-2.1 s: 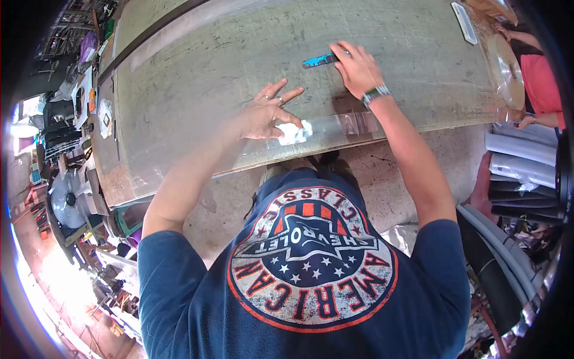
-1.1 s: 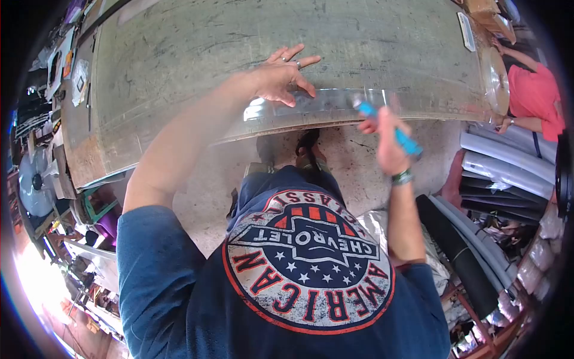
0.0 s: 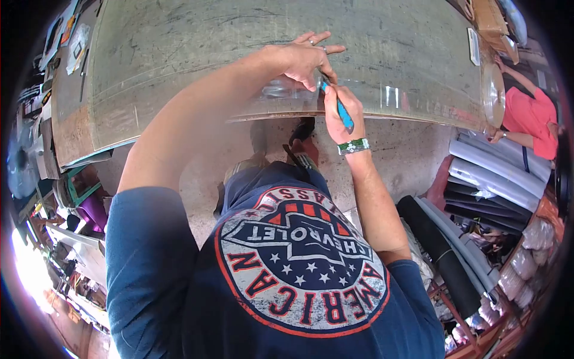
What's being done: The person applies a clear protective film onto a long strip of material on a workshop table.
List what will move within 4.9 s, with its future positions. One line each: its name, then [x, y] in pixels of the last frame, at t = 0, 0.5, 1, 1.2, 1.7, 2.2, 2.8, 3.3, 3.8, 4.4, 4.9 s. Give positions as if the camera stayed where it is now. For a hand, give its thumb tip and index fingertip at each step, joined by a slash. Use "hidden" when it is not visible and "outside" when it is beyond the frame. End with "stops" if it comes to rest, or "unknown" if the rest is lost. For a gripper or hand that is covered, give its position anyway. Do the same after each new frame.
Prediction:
blue utility knife: [337, 104] [414, 133] [363, 78] [365, 74] [365, 75] [365, 75] [365, 75] [365, 75] [365, 75] [369, 44] [372, 21]
clear plastic strip: [187, 103] [193, 101] [198, 88] [189, 85] [160, 82] outside outside outside outside stops
clear plastic strip: hidden [424, 91] [424, 91] [424, 91] [424, 91] [424, 91] [424, 91] [424, 91] [424, 91] [403, 84] [404, 108]
left hand: [305, 87]/[334, 80] [303, 81]/[333, 81] [309, 72]/[309, 50] [301, 81]/[292, 67] [280, 52]/[269, 46] [121, 44]/[123, 43] outside outside [200, 23]/[196, 26] [326, 55]/[326, 46] [298, 93]/[292, 95]
right hand: [330, 87]/[329, 87] [399, 110]/[407, 99] [351, 80]/[359, 71] [353, 78]/[358, 66] [292, 36]/[293, 34] outside outside outside [381, 31]/[384, 32] [381, 78]/[385, 72] [376, 25]/[379, 16]

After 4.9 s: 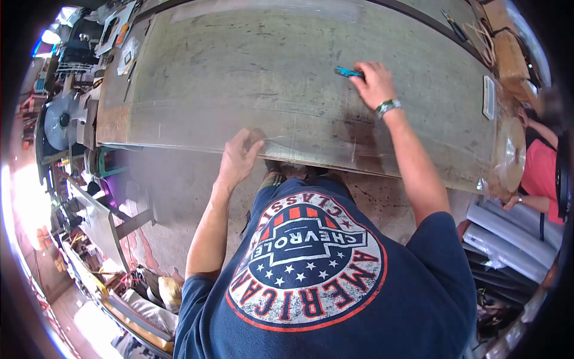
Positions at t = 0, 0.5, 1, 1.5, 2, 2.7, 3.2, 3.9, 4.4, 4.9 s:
clear plastic strip: [368, 163] [317, 152] [224, 138] [185, 134] [186, 129] [188, 129] [189, 132] [197, 135] [205, 133] [210, 134]
left hand: [260, 141]/[255, 142] [184, 129]/[180, 116] [133, 131]/[130, 119] [130, 132]/[122, 124] [128, 130]/[120, 123] [129, 130]/[124, 128] stops
right hand: [349, 79]/[354, 69] [253, 147]/[254, 137] [247, 153]/[254, 144] [253, 130]/[256, 130] [256, 134]/[261, 135] [258, 133]/[264, 133] [266, 134]/[271, 135] [296, 138]/[307, 138] [306, 139]/[318, 139] [309, 140]/[323, 137]

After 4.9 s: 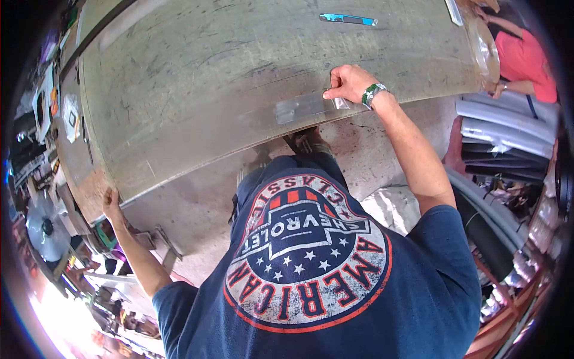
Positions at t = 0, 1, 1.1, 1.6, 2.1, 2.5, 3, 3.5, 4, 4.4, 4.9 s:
blue utility knife: [349, 19] [349, 19] [349, 19] [349, 19] [349, 19] [345, 24] [402, 50] [337, 123] [333, 121] [330, 119] [369, 139]
clear plastic strip: [215, 139] [208, 129] [209, 129] [233, 124] [233, 124] [208, 139] [201, 145] [198, 145] [196, 149] [196, 149] [193, 145]
left hand: [114, 189]/[111, 187] [302, 105]/[320, 96] [303, 105]/[320, 95] [304, 104]/[320, 93] [304, 103]/[320, 92] [300, 104]/[316, 92] [299, 104]/[317, 93] [298, 104]/[316, 92] [298, 104]/[316, 91] [298, 104]/[315, 91] [292, 101]/[316, 92]
right hand: [327, 96]/[338, 89] [331, 97]/[337, 85] [332, 96]/[339, 85] [446, 94]/[446, 88] [383, 21]/[380, 9] [356, 27]/[360, 22] [395, 38]/[385, 56] [328, 114]/[323, 109] [321, 111]/[319, 106] [318, 108]/[316, 105] [351, 126]/[354, 111]

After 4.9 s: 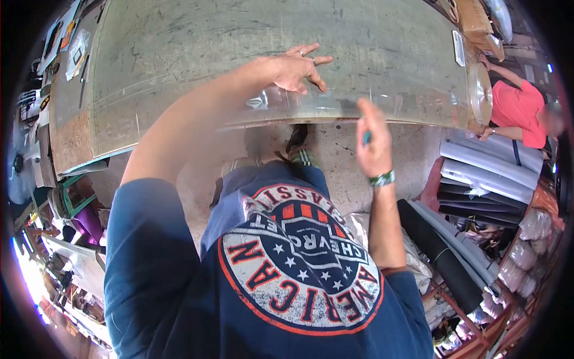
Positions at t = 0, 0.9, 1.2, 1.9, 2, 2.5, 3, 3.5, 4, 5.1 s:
blue utility knife: [367, 137] [348, 85] [348, 85] [348, 85] [348, 85] [348, 85] [348, 85] [348, 85] [342, 87] [359, 32]
clear plastic strip: [190, 108] [198, 101] [212, 75] outside outside outside outside outside outside hidden
clear plastic strip: [399, 104] [399, 104] [399, 104] [399, 104] [399, 104] [399, 104] [399, 104] [399, 104] [392, 96] [313, 95]
left hand: [299, 90]/[323, 87] [279, 80]/[275, 76] [263, 47]/[254, 43] outside/[129, 3] outside outside outside [211, 48]/[209, 50] [318, 81]/[321, 73] [185, 90]/[175, 78]
right hand: [355, 118]/[360, 107] [330, 81]/[332, 61] [271, 43]/[270, 46] outside outside outside outside [381, 50]/[382, 42] [357, 87]/[358, 81] [270, 107]/[271, 101]

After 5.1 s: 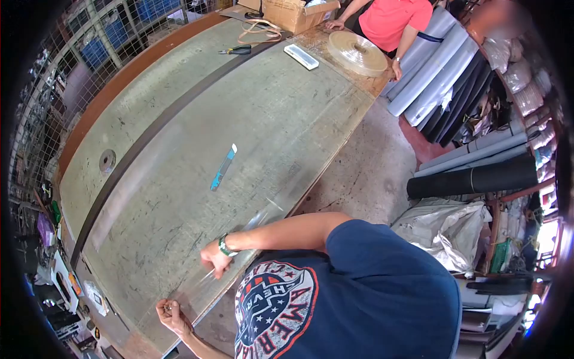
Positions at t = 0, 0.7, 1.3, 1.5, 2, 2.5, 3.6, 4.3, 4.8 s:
clear plastic strip: [238, 244] [254, 235] [212, 284] [189, 307] [178, 312] [179, 310] [182, 309] [188, 306] [188, 301]
left hand: [176, 301]/[166, 299] [221, 265]/[205, 253] [182, 311]/[185, 312] [170, 333]/[171, 332] [155, 342]/[156, 343] [151, 344]/[151, 347] stops
right hand: [219, 279]/[219, 272] [217, 255]/[222, 254] [227, 268]/[231, 268] [215, 276]/[219, 276] [207, 281]/[212, 280] [208, 278]/[213, 276] [217, 271]/[221, 269] [237, 245]/[243, 239] [240, 239]/[246, 230]

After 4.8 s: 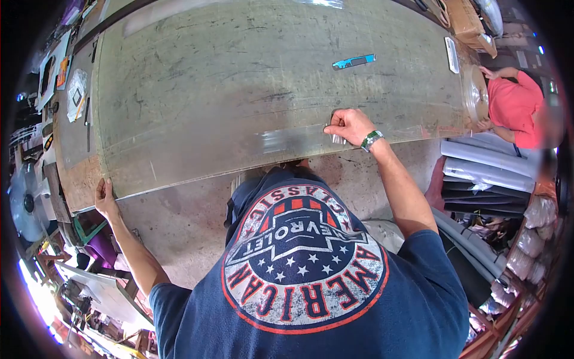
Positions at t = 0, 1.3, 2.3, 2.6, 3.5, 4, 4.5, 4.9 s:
blue utility knife: [354, 62] [354, 62] [354, 62] [354, 62] [396, 90] [343, 161] [338, 151] [335, 147]
clear plastic strip: [211, 154] [217, 150] [226, 149] [233, 152] [224, 153] [210, 154] [207, 160] [206, 161]
left hand: [108, 180]/[104, 178] [108, 155]/[95, 159] [312, 134]/[327, 127] [313, 133]/[327, 126] [311, 133]/[324, 127] stops
right hand: [327, 131]/[336, 129] [329, 130]/[340, 123] [335, 131]/[343, 122] [370, 78]/[368, 68] [395, 78]/[383, 91] [342, 151]/[334, 145] [334, 144]/[329, 139] [330, 138]/[328, 137]

